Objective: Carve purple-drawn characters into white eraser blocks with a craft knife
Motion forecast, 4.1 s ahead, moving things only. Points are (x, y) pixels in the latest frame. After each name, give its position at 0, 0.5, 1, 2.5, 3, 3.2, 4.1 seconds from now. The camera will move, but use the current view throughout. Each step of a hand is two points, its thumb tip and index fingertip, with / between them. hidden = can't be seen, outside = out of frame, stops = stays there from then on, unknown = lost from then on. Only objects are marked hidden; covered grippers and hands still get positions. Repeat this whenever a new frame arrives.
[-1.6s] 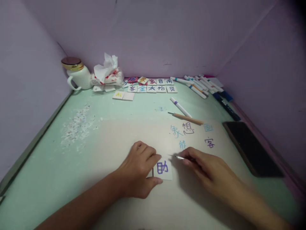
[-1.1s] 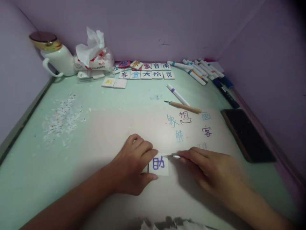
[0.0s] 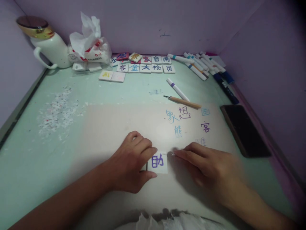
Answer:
left hand: (156, 173)/(157, 156) (156, 174)/(157, 156) (156, 174)/(157, 156) (152, 167)/(158, 151) stops
right hand: (184, 156)/(174, 153) (182, 156)/(172, 155) (182, 158)/(173, 157) (177, 150)/(171, 150) (176, 153)/(172, 153) (177, 153)/(174, 155) (179, 153)/(175, 156)

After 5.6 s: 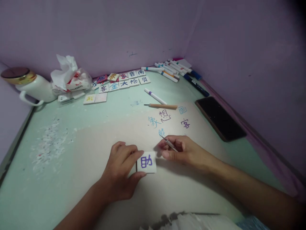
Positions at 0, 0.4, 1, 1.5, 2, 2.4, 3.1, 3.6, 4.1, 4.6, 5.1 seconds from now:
white eraser block with purple character: (146, 162) (148, 161) (150, 171) (150, 158) (151, 157) (151, 157) (151, 157) (151, 157) (151, 157) (151, 156) (144, 152)
silver craft knife: (172, 146) (170, 153) (171, 157) (174, 145) (172, 143) stops
left hand: (143, 169)/(144, 154) (145, 170)/(143, 155) (128, 160)/(135, 154) (130, 158)/(133, 152) (150, 170)/(145, 148) (149, 170)/(145, 150) (148, 169)/(146, 150) (147, 168)/(146, 150) (148, 168)/(145, 150) (147, 166)/(144, 151) (140, 159)/(138, 148)
right hand: (160, 154)/(161, 152) (153, 161)/(157, 163) (153, 169)/(159, 171) (160, 148)/(164, 157) (160, 149)/(159, 150) (161, 150)/(160, 151) stops

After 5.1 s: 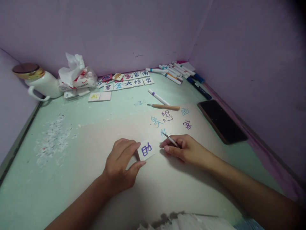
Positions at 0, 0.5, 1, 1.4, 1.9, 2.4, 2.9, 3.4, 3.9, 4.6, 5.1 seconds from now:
white eraser block with purple character: (146, 149) (139, 139) (149, 131) (150, 130) (145, 155) (159, 163) (159, 173) (157, 170) (157, 169) (159, 171) (160, 173)
silver craft knife: (174, 142) (174, 143) (173, 143) (173, 142) (179, 146) (181, 145) (181, 158) (178, 157) (174, 154) (174, 154) (173, 151)
left hand: (142, 156)/(141, 145) (130, 174)/(141, 167) (138, 147)/(140, 136) (152, 138)/(152, 129) (142, 150)/(145, 153) (137, 175)/(142, 162) (143, 186)/(147, 174) (151, 183)/(152, 168) (156, 183)/(154, 169) (153, 182)/(155, 168) (152, 184)/(155, 169)
right hand: (164, 149)/(161, 150) (164, 149)/(161, 149) (165, 150)/(161, 150) (165, 151)/(164, 151) (164, 150)/(164, 152) (165, 149)/(164, 149) (165, 166)/(156, 152) (168, 170)/(158, 154) (165, 161)/(158, 155) (166, 161)/(162, 158) (166, 157)/(163, 158)

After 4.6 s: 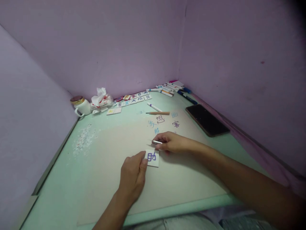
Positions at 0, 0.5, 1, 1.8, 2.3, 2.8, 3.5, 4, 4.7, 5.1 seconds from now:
silver craft knife: (163, 144) (162, 142) (162, 142) (163, 142) (163, 142) (160, 143) (163, 137) (161, 143) (160, 144) (161, 145)
left hand: (144, 160)/(147, 153) (143, 160)/(147, 154) (143, 161)/(147, 154) (143, 161)/(146, 153) (147, 163)/(146, 153) (156, 166)/(147, 151) (148, 159)/(145, 144) stops
right hand: (156, 148)/(154, 148) (156, 146)/(155, 148) (156, 147)/(155, 148) (156, 146)/(155, 148) (156, 146)/(155, 148) (155, 145)/(156, 150) (161, 137)/(156, 138) (159, 142)/(156, 143) (157, 143)/(156, 146) (157, 144)/(159, 148)

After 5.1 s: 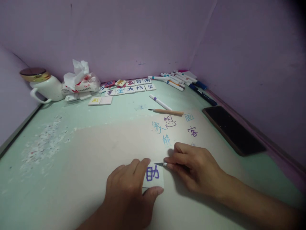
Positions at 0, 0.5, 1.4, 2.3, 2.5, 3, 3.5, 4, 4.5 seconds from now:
silver craft knife: (175, 166) (175, 166) (179, 158) (175, 157) (176, 158) (175, 158) (178, 147) stops
left hand: (152, 183)/(148, 164) (152, 181)/(149, 162) (150, 185)/(151, 159) (147, 180)/(149, 160) (146, 178)/(149, 159) (148, 179)/(149, 160) (148, 181)/(147, 160) (145, 164)/(147, 168) (160, 210)/(156, 203)
right hand: (169, 163)/(170, 169) (171, 164)/(172, 170) (175, 159)/(169, 161) (168, 157)/(167, 159) (171, 157)/(170, 161) (170, 155)/(168, 157) (173, 147)/(171, 148) stops

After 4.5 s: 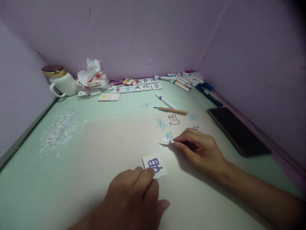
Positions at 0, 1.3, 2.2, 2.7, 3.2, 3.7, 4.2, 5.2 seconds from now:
silver craft knife: (182, 144) (180, 152) (178, 162) stops
left hand: (160, 194)/(157, 189) (149, 168)/(154, 153) (152, 172)/(159, 156) stops
right hand: (177, 142)/(174, 143) (176, 153)/(172, 153) (176, 163)/(171, 163) (175, 161)/(170, 161) (173, 159)/(170, 161) (175, 160)/(171, 162) (179, 162)/(172, 162) (181, 159)/(174, 164)

